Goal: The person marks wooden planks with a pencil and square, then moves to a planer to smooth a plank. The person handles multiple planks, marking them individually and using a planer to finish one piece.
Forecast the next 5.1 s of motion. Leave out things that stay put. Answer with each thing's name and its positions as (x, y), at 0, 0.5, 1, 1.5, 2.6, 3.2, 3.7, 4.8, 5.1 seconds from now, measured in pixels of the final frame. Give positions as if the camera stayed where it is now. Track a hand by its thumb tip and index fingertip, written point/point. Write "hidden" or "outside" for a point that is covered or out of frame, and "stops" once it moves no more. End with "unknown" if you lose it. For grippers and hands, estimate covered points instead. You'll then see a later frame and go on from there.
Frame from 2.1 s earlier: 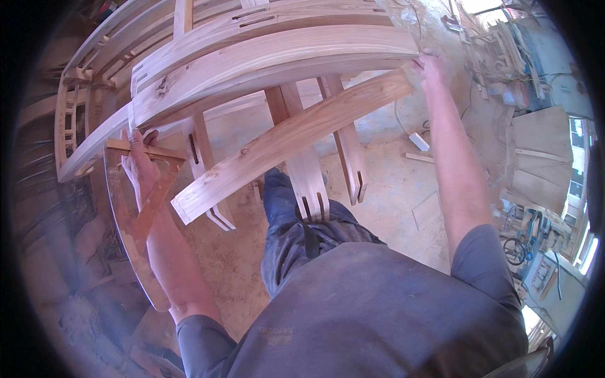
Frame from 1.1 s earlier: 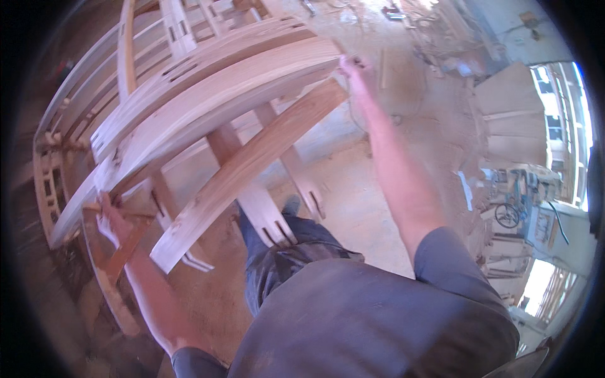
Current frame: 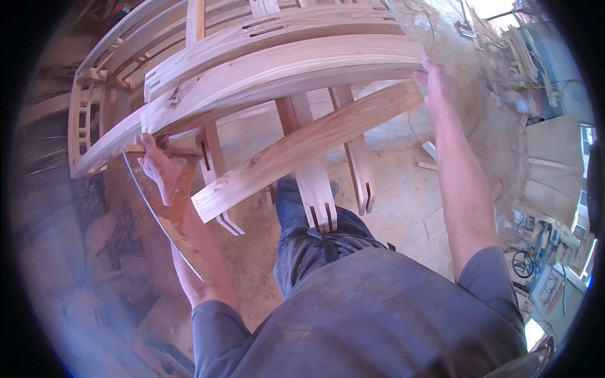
triangular carpenter's square: (168, 203) (170, 200) (147, 188) (162, 190) (132, 216) (151, 209) (145, 205) (186, 270) (191, 268)
red pencil: hidden (450, 66) (448, 66) (447, 66) hidden (440, 66) hidden (457, 122) (458, 130)
brown-grained wooden plank: (310, 142) (310, 142) (310, 142) (310, 142) (310, 142) (310, 142) (310, 142) (299, 169) (294, 173)
pale wooden plank with pencil lines: (284, 77) (284, 75) (281, 79) (281, 77) (299, 113) (288, 124) (288, 131) (283, 123) (283, 123)
left hand: (145, 134)/(140, 134) (148, 131)/(142, 133) (149, 128)/(147, 128) (150, 130)/(149, 128) (152, 182)/(154, 190) (162, 170)/(162, 180) (159, 171)/(162, 184) (176, 209)/(177, 198) (178, 211)/(178, 201)
right hand: (422, 57)/(429, 61) (422, 56)/(425, 61) (422, 55)/(426, 62) (421, 56)/(425, 59) (437, 71)/(440, 75) (440, 77)/(446, 80) (441, 88)/(445, 91) (437, 137)/(437, 125) (437, 144)/(436, 130)

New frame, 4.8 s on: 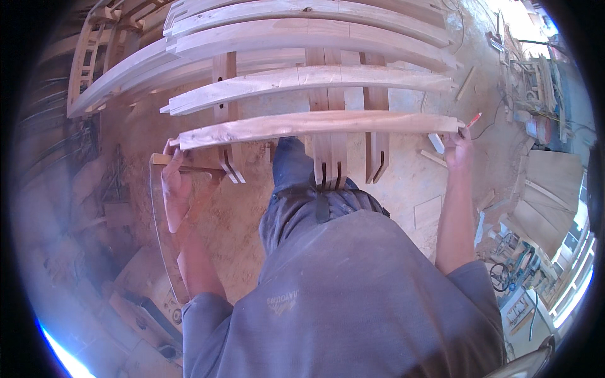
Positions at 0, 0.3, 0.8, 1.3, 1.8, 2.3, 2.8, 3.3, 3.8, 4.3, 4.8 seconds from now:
triangular carpenter's square: (177, 215) (182, 214) (179, 222) (178, 225) (175, 223) (182, 239) (170, 227) (164, 217) (162, 219) (153, 212) (156, 206)
red pencil: (474, 120) (473, 128) (472, 127) (470, 127) (469, 127) hidden hidden hidden hidden hidden (454, 93)
brown-grained wooden plank: (320, 123) (313, 126) (307, 132) (310, 139) (310, 128) (314, 158) (312, 132) (327, 124) (310, 117) (309, 107) (307, 98)
left hand: (177, 148)/(179, 136) (179, 151)/(180, 139) (171, 162)/(169, 145) (175, 167)/(168, 150) (170, 164)/(162, 147) (174, 184)/(166, 171) (165, 166)/(157, 153) (161, 163)/(158, 151) (162, 156)/(156, 145) (159, 144)/(155, 130) (154, 133)/(147, 123)
right hand: (451, 129)/(453, 117) (450, 135)/(451, 122) (465, 132)/(459, 123) (451, 132)/(447, 125) (457, 131)/(453, 122) (451, 142)/(455, 138) (446, 124)/(451, 119) (442, 117)/(448, 109) (446, 110)/(444, 98) (456, 104)/(455, 98) (454, 97)/(451, 92)

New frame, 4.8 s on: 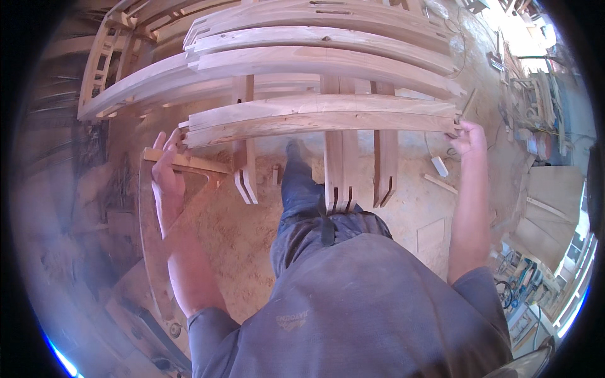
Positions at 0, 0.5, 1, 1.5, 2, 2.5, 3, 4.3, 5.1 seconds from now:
triangular carpenter's square: (166, 217) (162, 202) (157, 200) (168, 200) (157, 200) (155, 181) (141, 174) (286, 81) (288, 84)
red pencil: (458, 117) (478, 119) (473, 123) (476, 131) (480, 120) (475, 125) (485, 134) (355, 168) (332, 124)
brown-grained wooden plank: (321, 123) (344, 117) (352, 117) (339, 119) (332, 117) (346, 114) (343, 122) stops
pale wooden plank with pencil lines: (321, 103) (343, 101) (353, 101) (341, 103) (334, 100) (350, 98) (343, 105) stops
left hand: (170, 146)/(163, 135) (172, 145)/(163, 130) (171, 142)/(164, 128) (177, 140)/(169, 130) (171, 137)/(165, 127) (170, 132)/(164, 125) (151, 134)/(149, 137) (255, 148)/(269, 130) (257, 148)/(268, 128)
right hand: (458, 121)/(456, 116) (449, 127)/(450, 115) (449, 129)/(450, 115) (453, 128)/(453, 116) (455, 119)/(454, 118) (451, 121)/(449, 116) (462, 125)/(462, 119) (342, 203)/(341, 181) (332, 165)/(340, 136)

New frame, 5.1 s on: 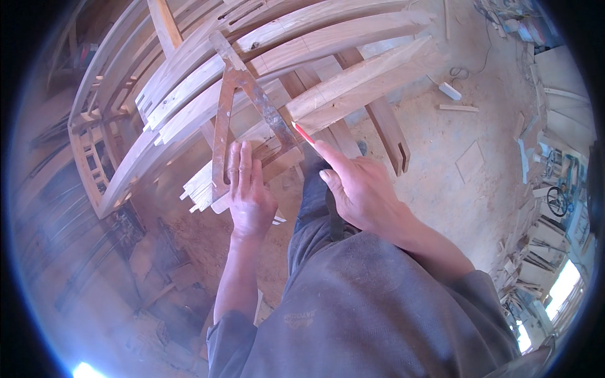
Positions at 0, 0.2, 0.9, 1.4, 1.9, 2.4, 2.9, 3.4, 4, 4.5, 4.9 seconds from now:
triangular carpenter's square: (251, 109) (250, 108) (250, 109) (251, 110) (250, 110) (249, 110) (249, 110) (252, 109) (283, 93) stops
red pencil: (306, 136) (290, 119) (324, 169) (335, 178) (316, 160) (315, 151) (300, 124) (327, 182) (355, 153) (350, 131) (349, 126)
left hand: (257, 182)/(255, 161) (255, 182)/(256, 161) (257, 182)/(254, 161) (254, 183)/(260, 164) (254, 183)/(261, 166) (257, 181)/(261, 166) (257, 182)/(262, 165) (257, 181)/(262, 162) (283, 163)/(290, 143) (285, 158)/(289, 145) (282, 165)/(289, 147)
right hand: (327, 176)/(320, 144) (309, 158)/(303, 127) (353, 201)/(340, 185) (335, 201)/(340, 194) (332, 183)/(328, 163) (333, 173)/(329, 152) (316, 144)/(312, 125) (339, 198)/(337, 190) (375, 173)/(372, 163) (372, 156)/(369, 139) (372, 151)/(369, 134)

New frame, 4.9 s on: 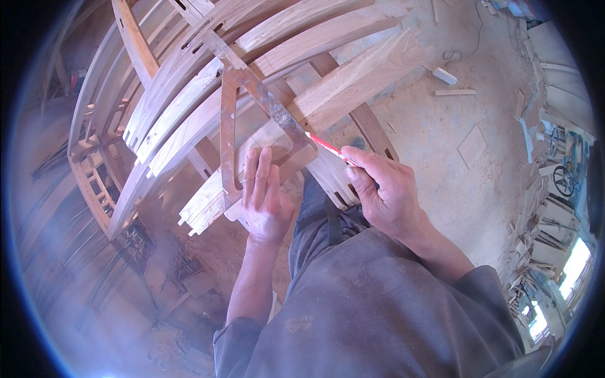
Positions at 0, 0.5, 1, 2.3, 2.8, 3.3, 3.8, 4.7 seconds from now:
triangular carpenter's square: (258, 112) (258, 112) (258, 111) (248, 119) (177, 77) stops
red pencil: (325, 145) (324, 138) (315, 126) (388, 134) (443, 29) (428, 23) (427, 25) (425, 29)
brown-grained wooden plank: (316, 116) (316, 116) (316, 116) (316, 116) (316, 116) (316, 116) (296, 139) (302, 129)
pale wooden plank with pencil lines: (305, 102) (305, 102) (305, 102) (305, 102) (305, 102) (305, 102) (283, 124) (290, 115)
left hand: (269, 184)/(273, 166) (271, 185)/(273, 164) (271, 182)/(274, 165) (264, 192)/(261, 170) (185, 125)/(183, 102) (177, 190)/(162, 182) (191, 221)/(177, 218) (189, 219)/(169, 217)
right hand: (351, 169)/(348, 151) (350, 162)/(346, 142) (343, 151)/(336, 130) (407, 164)/(401, 155) (433, 59)/(435, 44) (430, 48)/(430, 37) (432, 43)/(432, 34) (425, 37)/(428, 40)

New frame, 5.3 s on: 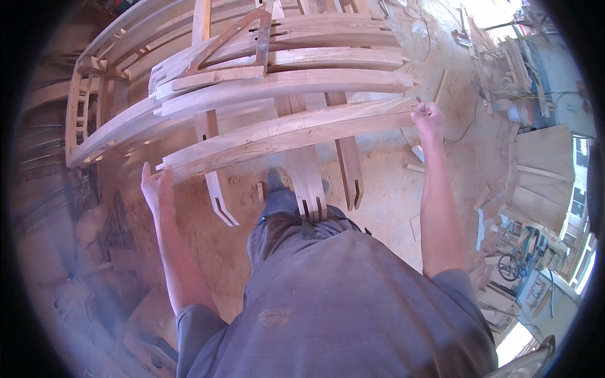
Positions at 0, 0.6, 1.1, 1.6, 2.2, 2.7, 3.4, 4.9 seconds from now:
red pencil: (420, 104) (432, 144) (421, 157) (406, 174) (349, 225) (311, 256) (344, 291) hidden
brown-grained wooden plank: (295, 138) (297, 162) (291, 161) (294, 157) stops
left hand: (167, 169)/(146, 165) (175, 195)/(173, 191) (184, 185)/(174, 181) (245, 205)/(220, 191) (319, 240)/(323, 231) (284, 265)/(290, 262) (262, 273)/(262, 260) (261, 181)/(274, 156)
right hand: (412, 114)/(417, 111) (421, 150)/(427, 147) (420, 147)/(422, 141) (397, 169)/(397, 159) (331, 231)/(325, 229) (293, 260)/(287, 257) (323, 299)/(323, 295) unknown

